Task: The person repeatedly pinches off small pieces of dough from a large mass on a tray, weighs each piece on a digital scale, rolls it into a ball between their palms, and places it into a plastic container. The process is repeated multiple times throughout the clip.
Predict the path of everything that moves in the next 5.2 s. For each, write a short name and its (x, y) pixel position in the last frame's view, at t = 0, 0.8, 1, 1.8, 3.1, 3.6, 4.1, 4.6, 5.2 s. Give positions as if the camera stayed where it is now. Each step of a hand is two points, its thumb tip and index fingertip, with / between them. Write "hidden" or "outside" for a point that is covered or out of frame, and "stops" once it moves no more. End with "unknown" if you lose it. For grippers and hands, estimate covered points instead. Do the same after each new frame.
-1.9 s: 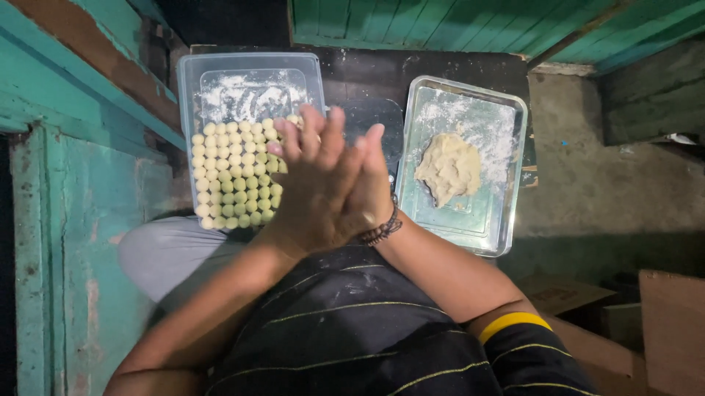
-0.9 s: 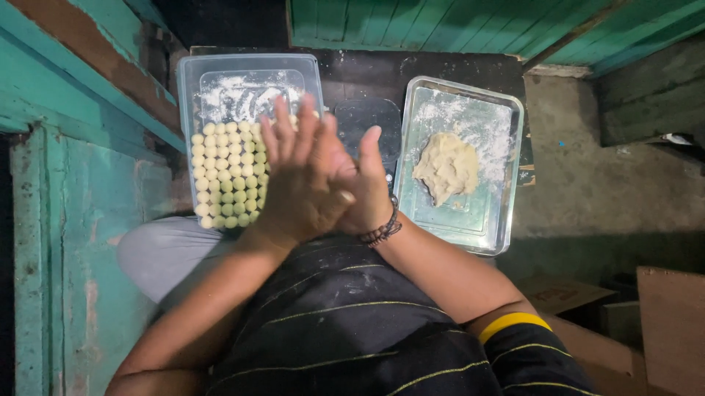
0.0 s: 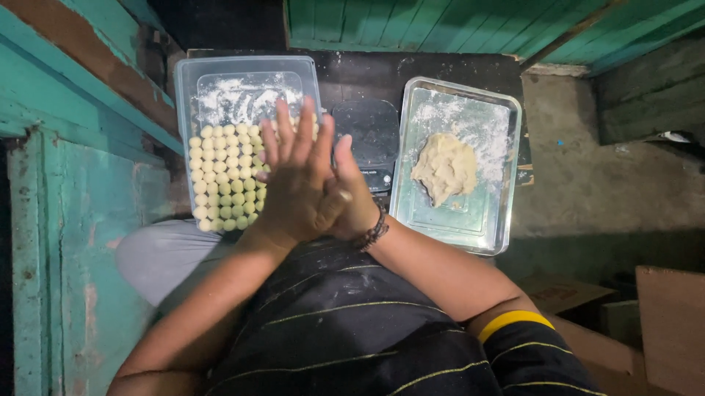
left hand: (333, 150)/(287, 138) (342, 184)/(321, 111) (352, 199)/(337, 121) (346, 192)/(329, 117) (352, 193)/(329, 118) (350, 193)/(332, 119) (341, 178)/(317, 110) (353, 197)/(335, 120) (345, 180)/(322, 112)
right hand: (355, 125)/(284, 111) (359, 131)/(281, 121) (354, 132)/(285, 120) (353, 133)/(282, 125) (354, 123)/(284, 113) (340, 123)/(278, 114) (358, 126)/(279, 126) (347, 130)/(286, 116) (366, 127)/(294, 115)

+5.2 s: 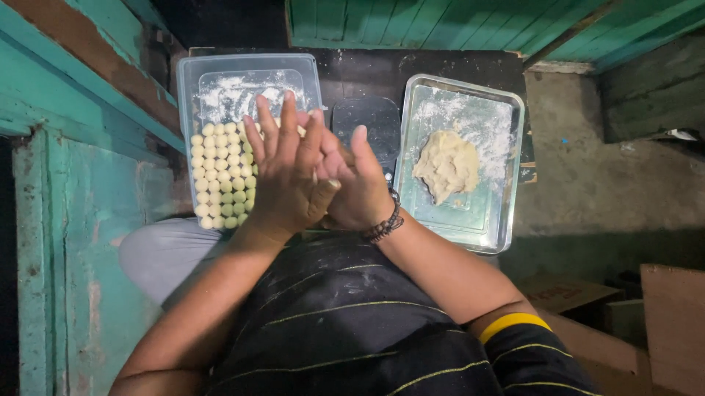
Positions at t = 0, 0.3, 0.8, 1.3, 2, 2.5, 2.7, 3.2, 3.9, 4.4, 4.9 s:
left hand: (343, 178)/(320, 111) (342, 173)/(319, 112) (345, 183)/(328, 118) (338, 173)/(323, 115) (347, 188)/(331, 119) (346, 188)/(330, 118) (347, 188)/(332, 117) (344, 188)/(326, 117) (348, 193)/(325, 120) (353, 196)/(328, 121) (345, 187)/(321, 115)
right hand: (363, 125)/(292, 114) (354, 126)/(284, 119) (351, 125)/(292, 116) (351, 128)/(290, 122) (352, 124)/(286, 117) (367, 120)/(289, 115) (348, 124)/(283, 114) (367, 121)/(285, 116) (362, 124)/(285, 119) (320, 182)/(297, 151) (303, 149)/(290, 137)

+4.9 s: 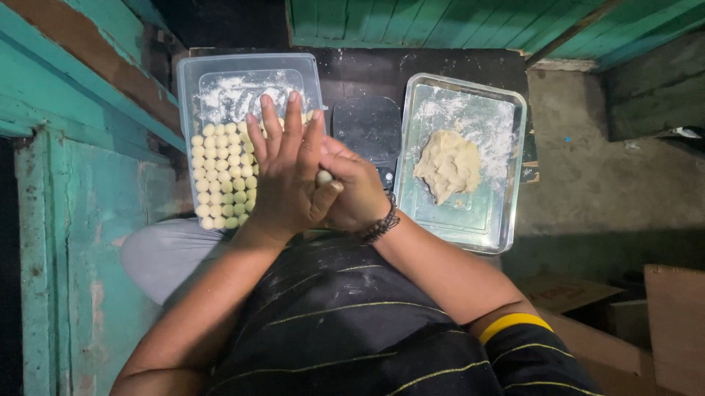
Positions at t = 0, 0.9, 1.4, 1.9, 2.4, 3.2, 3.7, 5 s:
left hand: (344, 186)/(320, 113) (355, 197)/(334, 122) (348, 186)/(323, 113) (356, 198)/(337, 124) (349, 187)/(325, 115) (347, 190)/(324, 119) (356, 199)/(338, 124) (346, 185)/(322, 112)
right hand: (302, 148)/(288, 136) (323, 156)/(290, 168) (331, 131)/(298, 159) (338, 120)/(290, 129) (347, 118)/(275, 131) (335, 125)/(284, 138) (341, 119)/(279, 125) (347, 126)/(276, 122)

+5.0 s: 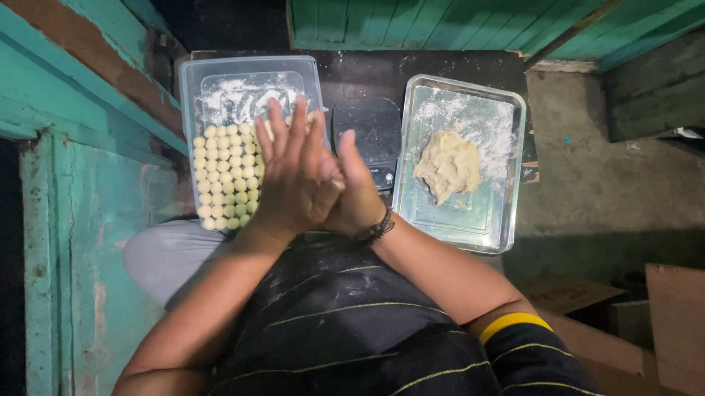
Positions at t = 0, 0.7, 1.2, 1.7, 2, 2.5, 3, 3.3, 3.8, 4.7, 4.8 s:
left hand: (345, 186)/(321, 114) (343, 186)/(321, 114) (361, 202)/(347, 133) (343, 178)/(328, 117) (342, 179)/(327, 119) (334, 176)/(317, 114) (339, 179)/(320, 116) (334, 173)/(319, 113) (336, 177)/(319, 112) (308, 155)/(282, 93) (298, 157)/(270, 94)
right hand: (346, 127)/(276, 124) (350, 125)/(281, 128) (351, 121)/(296, 115) (343, 125)/(284, 120) (344, 125)/(282, 125) (343, 133)/(285, 138) (340, 131)/(282, 136) (340, 135)/(290, 138) (336, 135)/(281, 126) (300, 148)/(265, 145) (290, 170)/(272, 156)

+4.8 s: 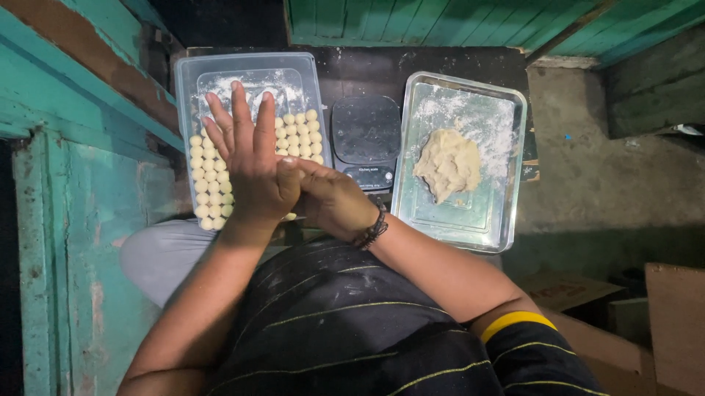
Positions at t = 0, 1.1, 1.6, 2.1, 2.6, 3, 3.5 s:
small pale dough ball: hidden (307, 160) (306, 159) (239, 142) (186, 129) (193, 129) (202, 129)
left hand: (297, 159)/(268, 93) (312, 168)/(311, 150) (307, 169)/(302, 146) (303, 180)/(300, 159) (197, 123)/(183, 120) (212, 127)/(204, 122) (205, 135)/(194, 119)
right hand: (289, 171)/(270, 157) (312, 155)/(315, 156) (309, 159)/(316, 153) (298, 172)/(304, 166) (368, 178)/(368, 179) (415, 216)/(414, 217) (472, 228)/(473, 230)

